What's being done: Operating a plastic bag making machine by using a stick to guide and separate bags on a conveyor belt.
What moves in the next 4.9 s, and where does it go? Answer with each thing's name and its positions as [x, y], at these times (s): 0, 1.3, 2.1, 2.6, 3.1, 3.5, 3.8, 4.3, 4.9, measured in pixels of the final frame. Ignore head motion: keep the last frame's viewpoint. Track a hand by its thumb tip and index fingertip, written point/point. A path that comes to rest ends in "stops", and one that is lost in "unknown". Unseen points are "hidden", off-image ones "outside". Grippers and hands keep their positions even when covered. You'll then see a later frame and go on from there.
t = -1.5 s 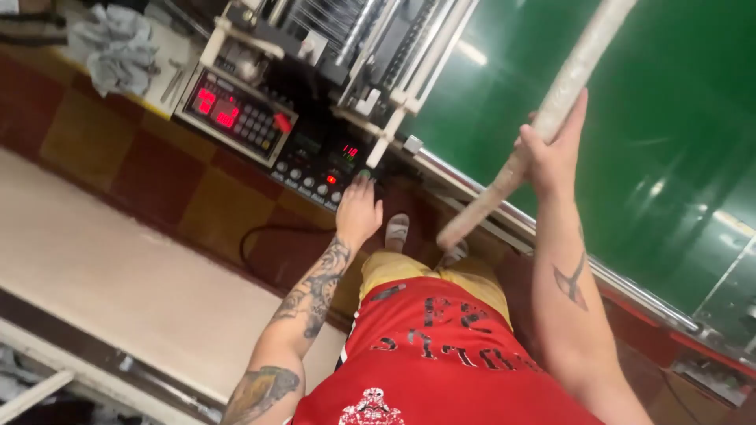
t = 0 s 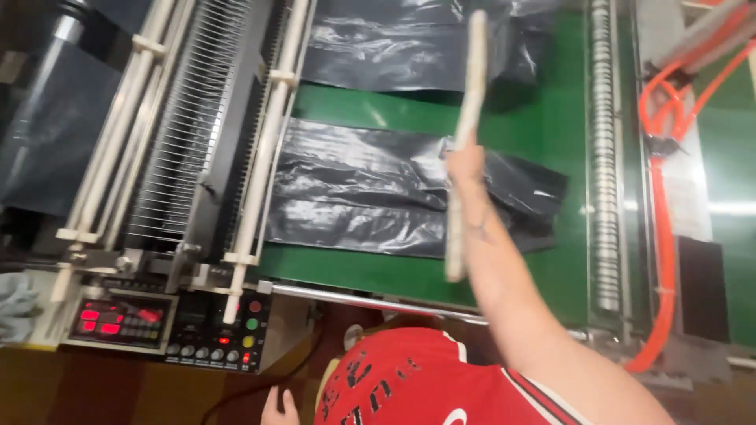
long bent white wrapped stick: [465, 142] [328, 217] [375, 141] [475, 167] [324, 209] [281, 145] [416, 154] [463, 186] [285, 171]
left hand: [286, 387]/[274, 380] [335, 262]/[317, 245] [382, 146]/[369, 135] [487, 166]/[477, 157] [329, 248]/[310, 229] [294, 176]/[273, 155] [425, 158]/[414, 142] [469, 193]/[460, 180] [298, 221]/[277, 206]
right hand: [445, 153]/[470, 128] [478, 269]/[493, 252] [484, 273]/[490, 258] [491, 281]/[485, 280] [488, 278]/[498, 262] [486, 276]/[494, 261] [482, 274]/[485, 265] [487, 276]/[490, 268] [484, 284]/[487, 265]

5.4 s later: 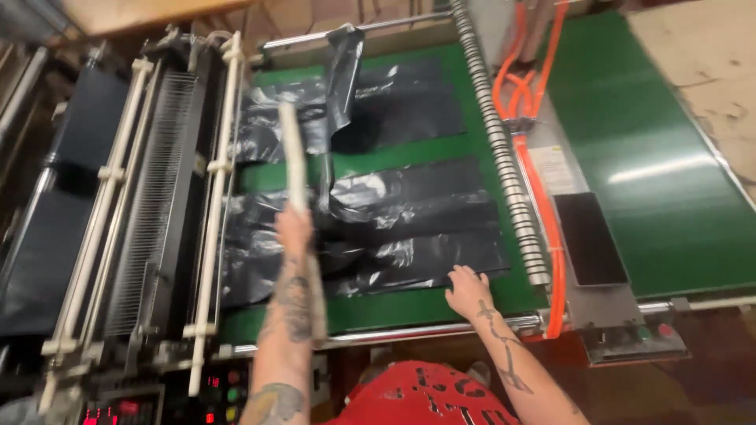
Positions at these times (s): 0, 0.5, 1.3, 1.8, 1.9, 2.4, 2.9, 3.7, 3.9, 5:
long bent white wrapped stick: [299, 210] [397, 203] [220, 244] [380, 205] [414, 199] [343, 245] [231, 267] [422, 186] [400, 206] [313, 206]
left hand: [306, 214]/[291, 204] [403, 204]/[396, 192] [242, 267]/[218, 259] [384, 198]/[374, 188] [418, 194]/[408, 184] [345, 261]/[335, 242] [243, 283]/[222, 273] [425, 183]/[418, 177] [402, 208]/[399, 195] [318, 211]/[308, 202]
right hand: [447, 291]/[450, 274] [443, 289]/[447, 282] [445, 307]/[452, 294] [446, 304]/[450, 296] [447, 305]/[450, 297] [447, 309]/[449, 297] [433, 293]/[443, 271] [432, 295]/[437, 282] [433, 291]/[437, 285] [438, 294]/[442, 279]

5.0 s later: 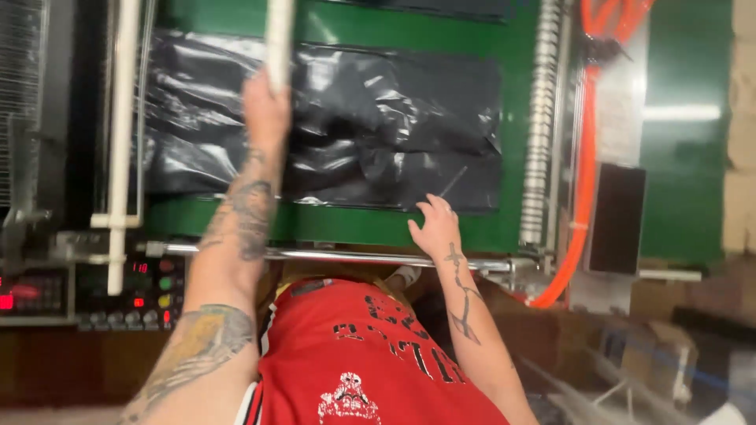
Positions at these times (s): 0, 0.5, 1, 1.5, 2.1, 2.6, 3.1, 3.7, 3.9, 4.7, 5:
long bent white wrapped stick: [276, 77] [413, 91] [221, 170] [159, 85] [432, 106] [269, 196] [146, 115] [418, 86] [389, 99] [172, 138] [254, 70]
left hand: [282, 86]/[269, 68] [414, 89]/[421, 79] [237, 197]/[214, 182] [183, 106]/[150, 85] [440, 94]/[432, 84] [283, 218]/[261, 202] [171, 126]/[143, 112] [420, 87]/[422, 74] [389, 101]/[389, 82] [193, 157]/[159, 139] [265, 85]/[247, 65]
right hand: [411, 220]/[419, 204] [417, 219]/[415, 209] [410, 223]/[416, 198] [409, 223]/[415, 202] [405, 224]/[409, 214] [414, 220]/[420, 199] [413, 222]/[419, 202] [409, 238]/[413, 234] [412, 237]/[414, 230] [397, 237]/[413, 218] [405, 233]/[412, 223]

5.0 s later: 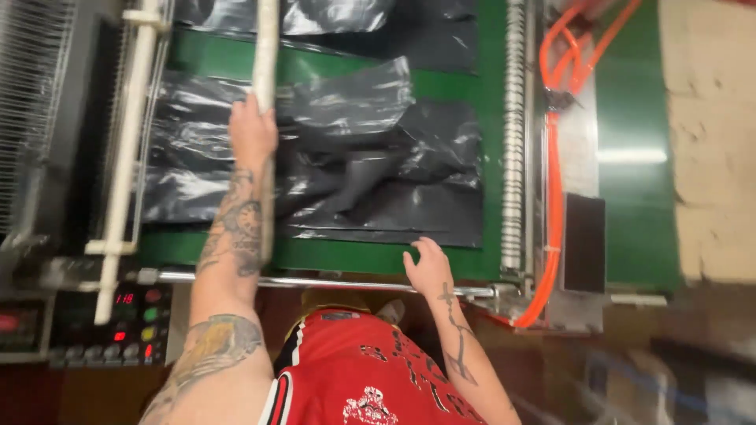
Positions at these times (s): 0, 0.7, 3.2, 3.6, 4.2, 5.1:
long bent white wrapped stick: [263, 100] [365, 130] hidden [213, 184] [349, 115] [252, 190]
left hand: [273, 114]/[257, 96] [370, 136]/[372, 128] unknown
right hand: [407, 254]/[413, 245] [408, 247]/[414, 237] [390, 289]/[413, 285] [389, 285]/[413, 281] [392, 264]/[410, 269] [398, 263]/[409, 251]

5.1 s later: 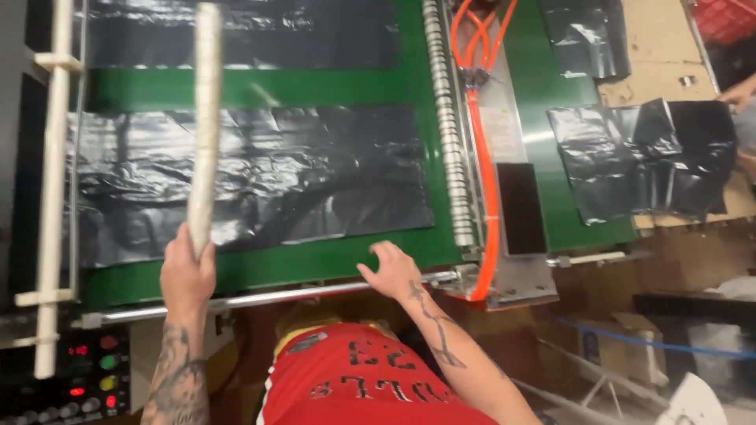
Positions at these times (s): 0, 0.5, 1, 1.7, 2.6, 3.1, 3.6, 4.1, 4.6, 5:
long bent white wrapped stick: [200, 218] hidden hidden [325, 137] [100, 169] [357, 122] [266, 141] [22, 220] [268, 115] [369, 119]
right hand: [363, 269]/[373, 256] [345, 258]/[361, 234] [348, 252]/[366, 232] [358, 254]/[368, 248] [359, 268]/[369, 263] [357, 267]/[368, 268] [356, 264]/[368, 267] [360, 269]/[372, 270] [355, 270]/[368, 271] [353, 268]/[365, 266]

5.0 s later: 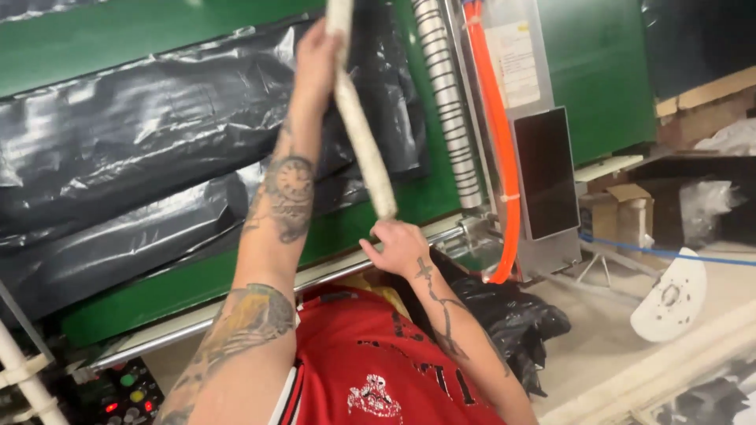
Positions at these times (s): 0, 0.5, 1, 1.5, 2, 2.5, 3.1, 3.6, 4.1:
long bent white wrapped stick: [338, 47] [189, 228] outside [339, 60] [273, 69] [76, 268] [302, 49] [253, 128] [133, 304]
left hand: [341, 37]/[330, 19] [210, 252]/[173, 231] [53, 230]/outside [354, 69]/[323, 41] [277, 76]/[263, 43] [122, 278]/[62, 273] [307, 72]/[293, 42] [263, 140]/[250, 111] [150, 295]/[108, 302]

